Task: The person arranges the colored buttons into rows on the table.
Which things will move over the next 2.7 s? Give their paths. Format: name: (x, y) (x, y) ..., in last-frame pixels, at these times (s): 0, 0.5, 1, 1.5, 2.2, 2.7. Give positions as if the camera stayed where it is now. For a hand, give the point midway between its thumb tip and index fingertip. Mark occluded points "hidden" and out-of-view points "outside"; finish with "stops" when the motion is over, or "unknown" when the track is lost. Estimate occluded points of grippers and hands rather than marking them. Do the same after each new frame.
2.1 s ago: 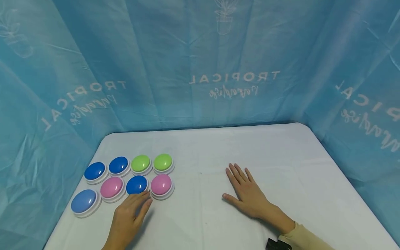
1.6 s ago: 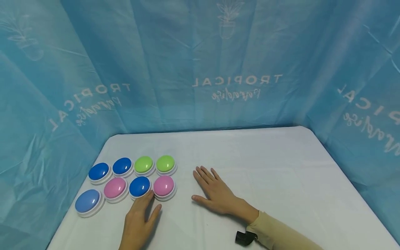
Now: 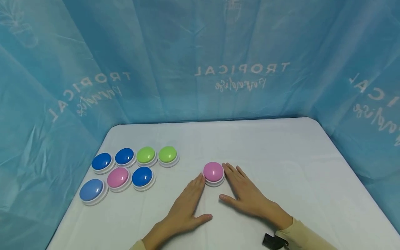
pink round button: (213, 173) (249, 161) (275, 154) (283, 153) stops
left hand: (210, 197) (245, 181) (270, 173) unknown
right hand: (222, 181) (255, 167) (280, 161) (288, 161) (273, 176) (232, 181)

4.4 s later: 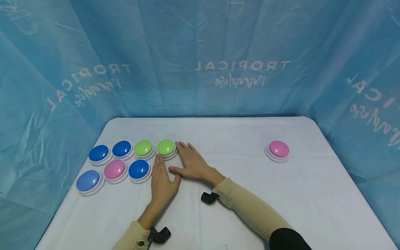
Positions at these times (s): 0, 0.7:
green round button: (166, 149) (175, 151)
left hand: (170, 165) (178, 169)
right hand: (173, 156) (182, 161)

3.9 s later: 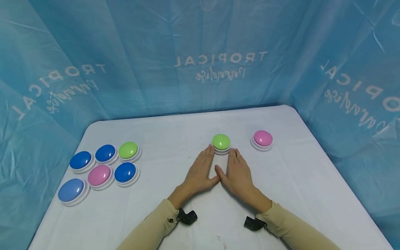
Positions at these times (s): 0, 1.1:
left hand: (217, 161) (185, 187)
right hand: (225, 158) (178, 186)

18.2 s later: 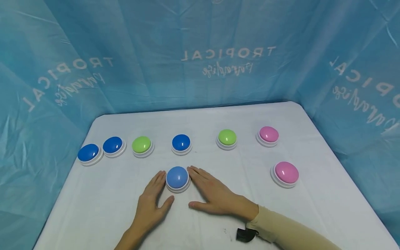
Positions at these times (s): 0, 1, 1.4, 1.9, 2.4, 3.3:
light blue round button: (177, 178) (231, 168) (233, 171) (234, 173) stops
left hand: (171, 185) (226, 168) (227, 172) (228, 173) (221, 177) (142, 178)
right hand: (189, 187) (234, 169) (235, 172) (235, 174) (223, 175) (140, 189)

